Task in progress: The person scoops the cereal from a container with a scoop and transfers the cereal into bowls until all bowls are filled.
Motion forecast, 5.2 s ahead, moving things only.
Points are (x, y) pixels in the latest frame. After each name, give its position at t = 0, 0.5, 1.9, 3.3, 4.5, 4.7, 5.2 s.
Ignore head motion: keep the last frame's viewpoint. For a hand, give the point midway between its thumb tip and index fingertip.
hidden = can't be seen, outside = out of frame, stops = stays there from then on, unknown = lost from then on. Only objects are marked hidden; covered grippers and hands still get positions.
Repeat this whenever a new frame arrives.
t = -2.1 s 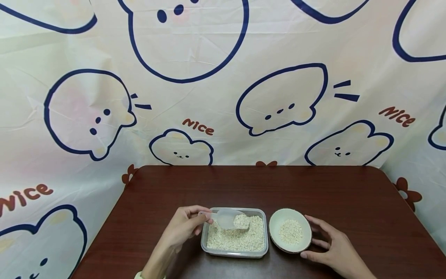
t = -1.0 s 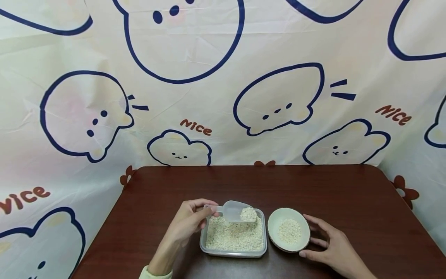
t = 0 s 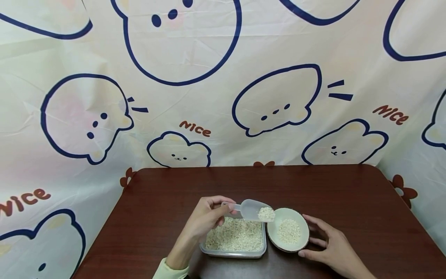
translucent plastic scoop: (252, 211) (262, 215) (272, 217) (273, 214) (257, 211) (252, 210) (233, 213)
left hand: (230, 206) (242, 208) (258, 211) (260, 208) (236, 205) (231, 205) (212, 207)

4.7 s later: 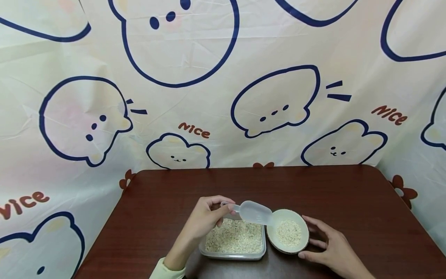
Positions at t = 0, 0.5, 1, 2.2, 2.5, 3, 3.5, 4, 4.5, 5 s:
translucent plastic scoop: (251, 212) (232, 214) (220, 217) (228, 225) (228, 225) (229, 226) (226, 225) (228, 227) stops
left hand: (230, 206) (212, 209) (201, 212) (212, 220) (212, 221) (213, 222) (210, 219) (212, 221) (213, 223) (214, 219)

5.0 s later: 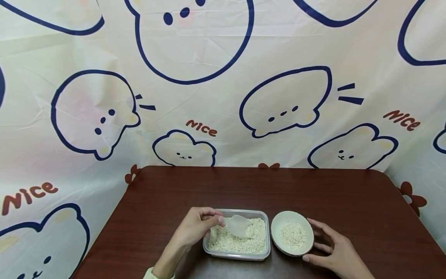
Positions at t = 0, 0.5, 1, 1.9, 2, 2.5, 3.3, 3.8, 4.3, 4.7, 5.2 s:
translucent plastic scoop: (236, 225) (237, 224) (235, 224) (233, 222) (233, 221) (237, 216) (267, 217) (276, 219) (279, 221) stops
left hand: (219, 217) (219, 218) (215, 217) (211, 216) (210, 215) (212, 209) (245, 208) (257, 210) (262, 211) stops

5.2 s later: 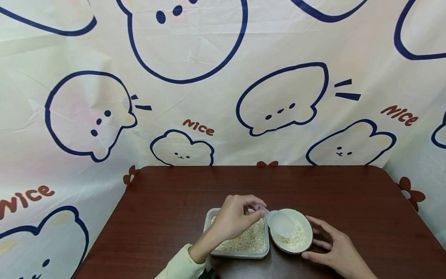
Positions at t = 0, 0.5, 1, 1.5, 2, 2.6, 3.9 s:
translucent plastic scoop: (278, 221) (276, 221) (248, 211) (226, 219) (227, 226) (233, 231) (234, 234)
left hand: (262, 211) (255, 210) (224, 205) (203, 212) (210, 218) (217, 225) (216, 228)

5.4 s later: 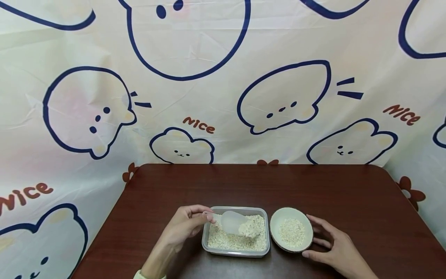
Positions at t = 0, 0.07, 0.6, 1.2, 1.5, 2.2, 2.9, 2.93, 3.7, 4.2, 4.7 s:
translucent plastic scoop: (233, 222) (232, 222) (232, 216) (248, 209) (255, 209) (272, 212) (277, 215) (277, 215) (274, 211) (274, 212) (247, 208)
left hand: (208, 215) (208, 214) (208, 209) (223, 203) (231, 201) (251, 205) (262, 208) (262, 207) (258, 204) (251, 202) (222, 200)

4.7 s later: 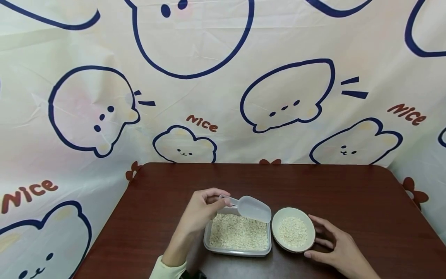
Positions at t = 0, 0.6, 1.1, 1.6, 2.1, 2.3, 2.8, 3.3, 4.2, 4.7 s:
translucent plastic scoop: (249, 208) (232, 211) (224, 214) (229, 218) (237, 220) (238, 221) (238, 220) (240, 222) (238, 219) (237, 217)
left hand: (225, 200) (209, 203) (205, 206) (210, 211) (219, 217) (220, 218) (221, 218) (223, 218) (215, 215) (214, 213)

